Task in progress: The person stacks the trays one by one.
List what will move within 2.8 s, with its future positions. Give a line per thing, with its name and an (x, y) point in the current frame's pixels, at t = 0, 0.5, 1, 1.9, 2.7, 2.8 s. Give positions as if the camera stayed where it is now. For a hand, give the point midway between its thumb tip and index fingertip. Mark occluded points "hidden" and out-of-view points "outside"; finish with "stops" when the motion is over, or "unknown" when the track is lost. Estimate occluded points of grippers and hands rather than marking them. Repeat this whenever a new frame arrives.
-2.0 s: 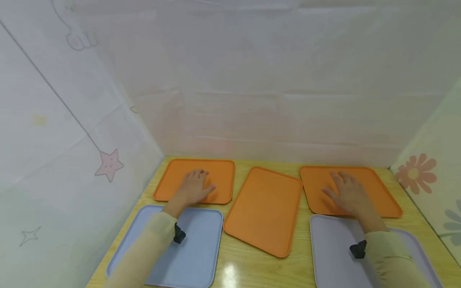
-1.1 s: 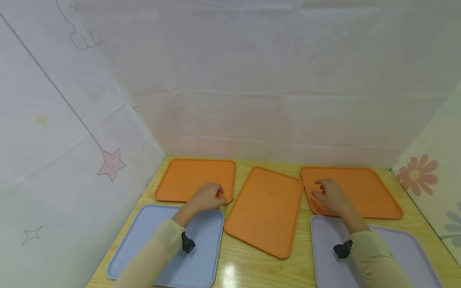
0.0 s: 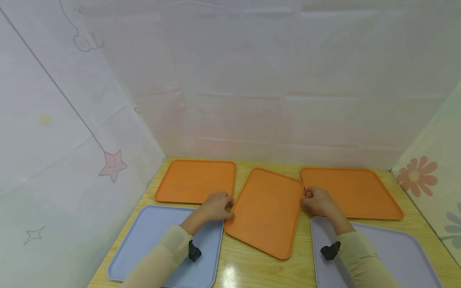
left hand: (228, 211) (228, 216) (232, 224) (236, 218) stops
right hand: (298, 197) (294, 198) (290, 192) (306, 192) (345, 211) (354, 215)

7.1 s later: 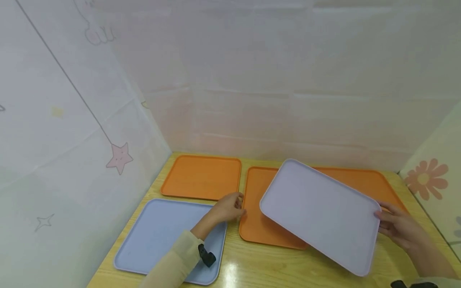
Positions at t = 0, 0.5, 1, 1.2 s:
left hand: (240, 204) (238, 196) (237, 191) (239, 191)

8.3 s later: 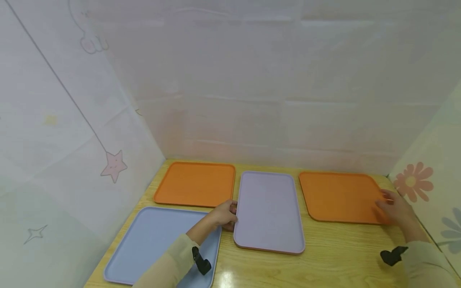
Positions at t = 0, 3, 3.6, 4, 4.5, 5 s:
orange tray: (345, 197) hidden (325, 196) (309, 193) (294, 191) (282, 192)
left hand: (232, 213) (232, 213) (232, 213) (235, 208) (242, 198) (243, 196)

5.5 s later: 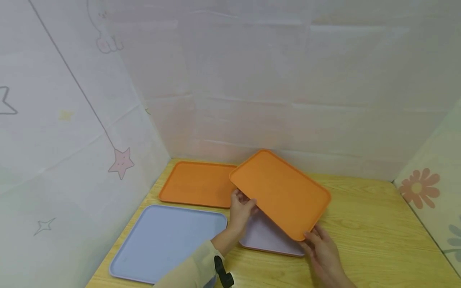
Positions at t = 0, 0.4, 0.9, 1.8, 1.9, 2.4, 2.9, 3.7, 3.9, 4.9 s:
orange tray: (281, 193) (276, 194) (279, 203) (276, 214) stops
left hand: (243, 194) (238, 191) (236, 189) (239, 189) (239, 190) (239, 190) (239, 190) (239, 190) (239, 191) (212, 190)
right hand: (304, 227) (298, 227) (316, 212) (301, 206) (301, 206) (299, 203) stops

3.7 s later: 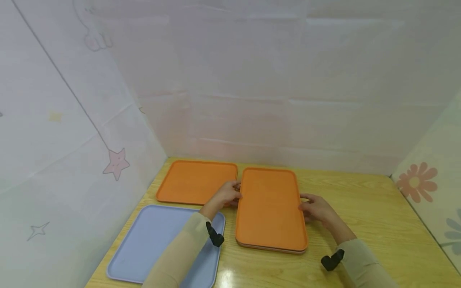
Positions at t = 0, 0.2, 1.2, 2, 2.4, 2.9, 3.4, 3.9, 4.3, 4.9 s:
light blue tray: (163, 242) (163, 242) (163, 242) (163, 242) (163, 242) (163, 242) (163, 242) (181, 247) (184, 241) (198, 228)
left hand: (237, 189) (237, 190) (210, 189) (165, 198) (149, 204) (138, 207) unknown

